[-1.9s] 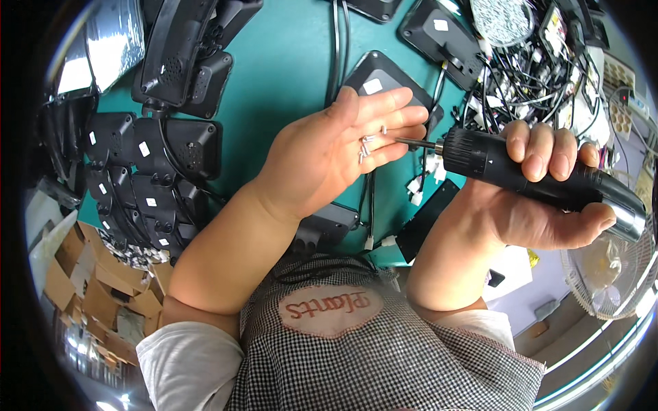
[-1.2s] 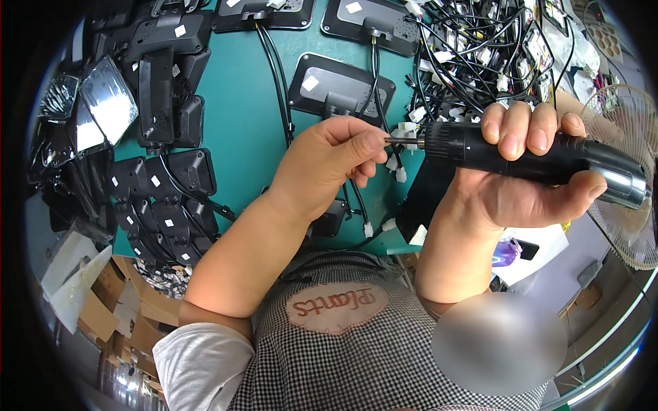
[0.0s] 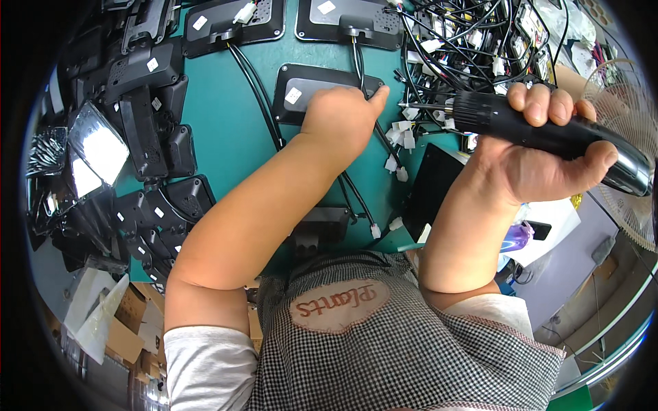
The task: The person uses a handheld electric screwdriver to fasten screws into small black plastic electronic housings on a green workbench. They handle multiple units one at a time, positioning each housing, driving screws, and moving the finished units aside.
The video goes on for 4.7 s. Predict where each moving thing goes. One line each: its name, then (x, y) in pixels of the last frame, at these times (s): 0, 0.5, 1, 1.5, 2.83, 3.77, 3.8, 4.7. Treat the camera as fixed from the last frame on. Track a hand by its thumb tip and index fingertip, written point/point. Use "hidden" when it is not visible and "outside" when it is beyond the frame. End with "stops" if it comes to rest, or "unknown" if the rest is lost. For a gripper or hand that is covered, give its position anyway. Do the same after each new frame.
black electric screwdriver: (545, 132) (490, 73) (477, 71) (481, 80) (448, 60) (477, 88) (473, 89) (467, 98)
black plastic housing with cables: (327, 92) (303, 87) (302, 88) (303, 85) (302, 87) (288, 82) stops
left hand: (364, 129)/(377, 94) (345, 122)/(363, 81) (342, 117)/(344, 72) (339, 107)/(336, 63) (342, 105)/(346, 78) (272, 53)/(339, 58) (264, 54)/(340, 56) (333, 102)/(337, 115)
right hand: (612, 171)/(594, 111) (520, 71)/(501, 38) (513, 80)/(491, 42) (524, 99)/(500, 53) (458, 53)/(450, 25) (565, 121)/(517, 59) (565, 123)/(517, 61) (557, 128)/(508, 60)

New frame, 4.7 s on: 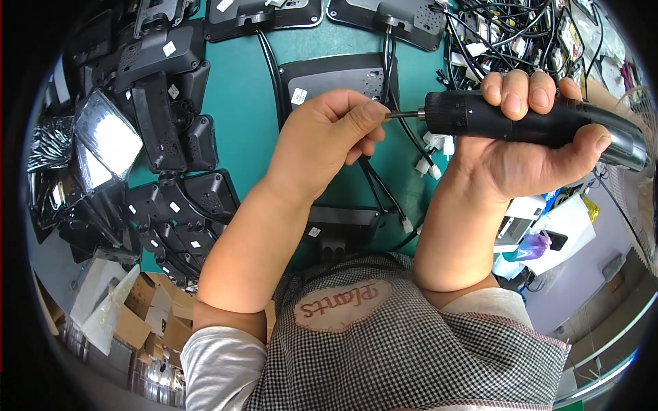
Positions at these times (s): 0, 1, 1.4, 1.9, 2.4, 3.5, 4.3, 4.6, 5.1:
black electric screwdriver: (529, 121) (534, 151) (519, 153) (499, 140) (471, 164) (503, 135) (542, 140) (563, 137) (571, 122)
black plastic housing with cables: (339, 84) (340, 81) (331, 86) (329, 138) stops
left hand: (382, 104)/(382, 117) (376, 106)/(397, 74) (402, 94)/(388, 87) (402, 88)/(393, 83) (397, 88)/(390, 85) (312, 103)/(365, 97) (379, 122)/(379, 131) (402, 91)/(394, 66) (360, 20)/outside
right hand: (606, 167)/(577, 94) (590, 206)/(576, 144) (580, 205)/(563, 144) (507, 146)/(518, 101) (427, 159)/(461, 103) (592, 180)/(552, 97) (612, 176)/(593, 104) (624, 176)/(614, 116) (633, 171)/(609, 110)

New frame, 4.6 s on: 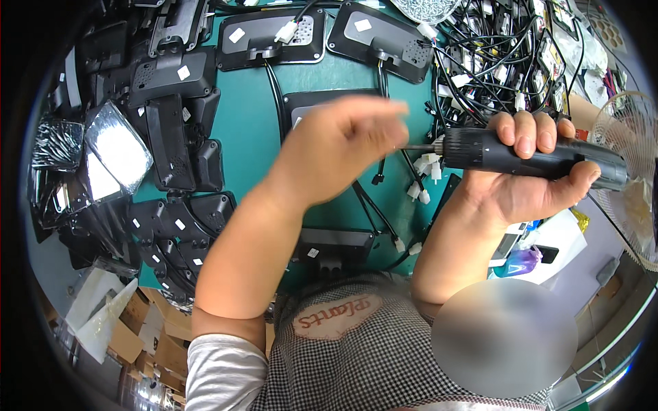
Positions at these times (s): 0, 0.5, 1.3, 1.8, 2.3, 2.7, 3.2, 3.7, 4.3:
black electric screwdriver: (535, 156) (542, 143) (510, 98) (491, 84) (508, 82) (473, 108) (465, 113) (476, 114) (488, 121)
black plastic housing with cables: (380, 41) (390, 50) (351, 95) (348, 95) (348, 94) (337, 95) stops
small silver screws: hidden hidden hidden hidden hidden (308, 126) (322, 150) hidden hidden
left hand: (395, 126)/(389, 102) (359, 56)/(375, 21) (324, 125)/(322, 66) (324, 125)/(323, 67) (322, 122)/(321, 67) (259, 80)/(324, 76) (308, 109)/(349, 105) (342, 136)/(348, 140) (358, 142)/(357, 147)
right hand: (595, 183)/(581, 131) (603, 176)/(577, 127) (521, 84)/(514, 70) (472, 68)/(486, 53) (524, 63)/(509, 58) (573, 141)/(518, 60) (549, 132)/(497, 69) (558, 134)/(509, 74) (564, 144)/(520, 87)

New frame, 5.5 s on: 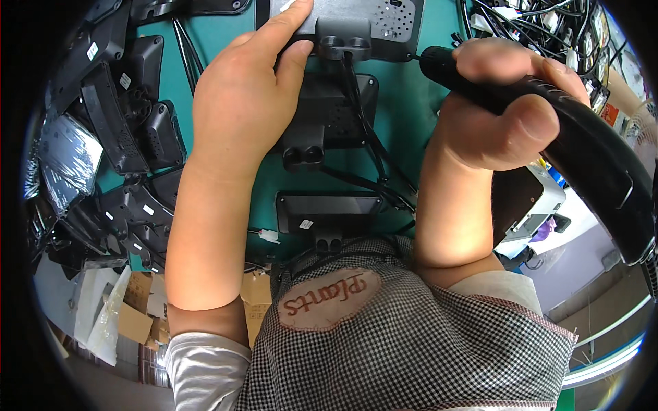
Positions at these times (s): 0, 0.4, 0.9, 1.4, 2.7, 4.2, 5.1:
black electric screwdriver: (550, 121) (564, 106) (516, 79) (532, 64) (547, 23) outside outside
small silver screws: hidden hidden (274, 104) hidden hidden (224, 70) (236, 88)
left hand: (311, 46)/(310, 4) (304, 39)/(300, 10) (175, 47)/(300, 9) (294, 88)/(311, 87) (287, 53)/(314, 73) (182, 44)/(248, 9) (162, 66)/(272, 19)
right hand: (554, 135)/(558, 67) (623, 144)/(598, 85) unknown

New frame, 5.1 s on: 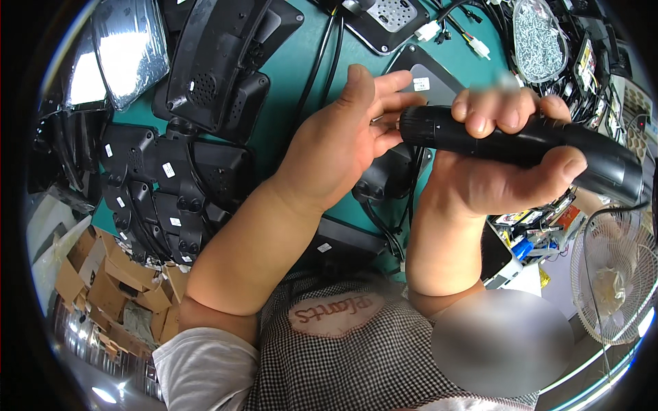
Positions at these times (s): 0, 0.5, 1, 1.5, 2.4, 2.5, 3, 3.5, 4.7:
black electric screwdriver: (519, 142) (540, 148) (540, 153) (509, 157) (485, 160) (487, 160) (474, 161) (502, 154) (556, 324)
black plastic housing with cables: (427, 87) (427, 87) (427, 87) (421, 84) (425, 88) (425, 88) (423, 88) (417, 85) (389, 117)
left hand: (349, 62)/(409, 84) (388, 112)/(395, 119) (394, 119)/(398, 121) (394, 145)/(399, 120) (391, 149)/(391, 137) (392, 151)/(394, 138) (388, 149)/(386, 142) (390, 147)/(386, 141) (382, 149)/(356, 143)
right hand: (583, 189)/(565, 104) (602, 196)/(586, 127) (605, 202)/(590, 138) (545, 205)/(541, 123) (475, 248)/(514, 114) (476, 255)/(518, 115) (444, 224)/(479, 105) (447, 164)/(491, 95) (569, 347)/(578, 329)

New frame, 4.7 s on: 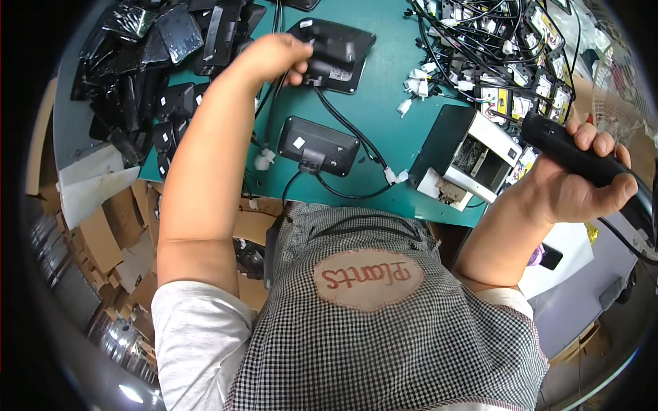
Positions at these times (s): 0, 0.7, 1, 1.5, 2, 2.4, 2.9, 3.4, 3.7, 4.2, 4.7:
black electric screwdriver: (588, 162) (583, 163) (574, 164) (574, 150) (538, 91) (480, 40) (437, 43) (534, 77) (552, 74) (515, 12) (522, 9)
black plastic housing with cables: (331, 68) (332, 60) (331, 120) (330, 138) (272, 227) (243, 276) hidden hidden hidden hidden hidden
black plastic housing with cables: (334, 43) (328, 38) (316, 88) (325, 112) (258, 222) (234, 274) hidden hidden hidden hidden hidden
black plastic housing with cables: (319, 146) (319, 146) (319, 146) (323, 147) (285, 248) (250, 281) hidden hidden hidden hidden hidden
black plastic housing shell: (222, 34) (222, 34) (222, 34) (222, 34) (222, 34) (222, 34) (222, 34) (222, 34) (230, 16) outside (208, 2)
left hand: (318, 50)/(307, 58) (318, 59)/(321, 63) (298, 129)/(304, 128) (317, 172)/(304, 168) (251, 261)/(257, 258) (238, 295)/(242, 294) (187, 240)/(185, 229) (240, 63)/(215, 47) (241, 39)/(232, 36) outside (279, 3)/outside
right hand: (631, 198)/(621, 150) (630, 194)/(616, 154) (624, 193)/(609, 161) (627, 171)/(611, 137) (588, 81)/(550, 44) outside outside (564, 63)/(539, 31) (572, 65)/(554, 43) outside outside

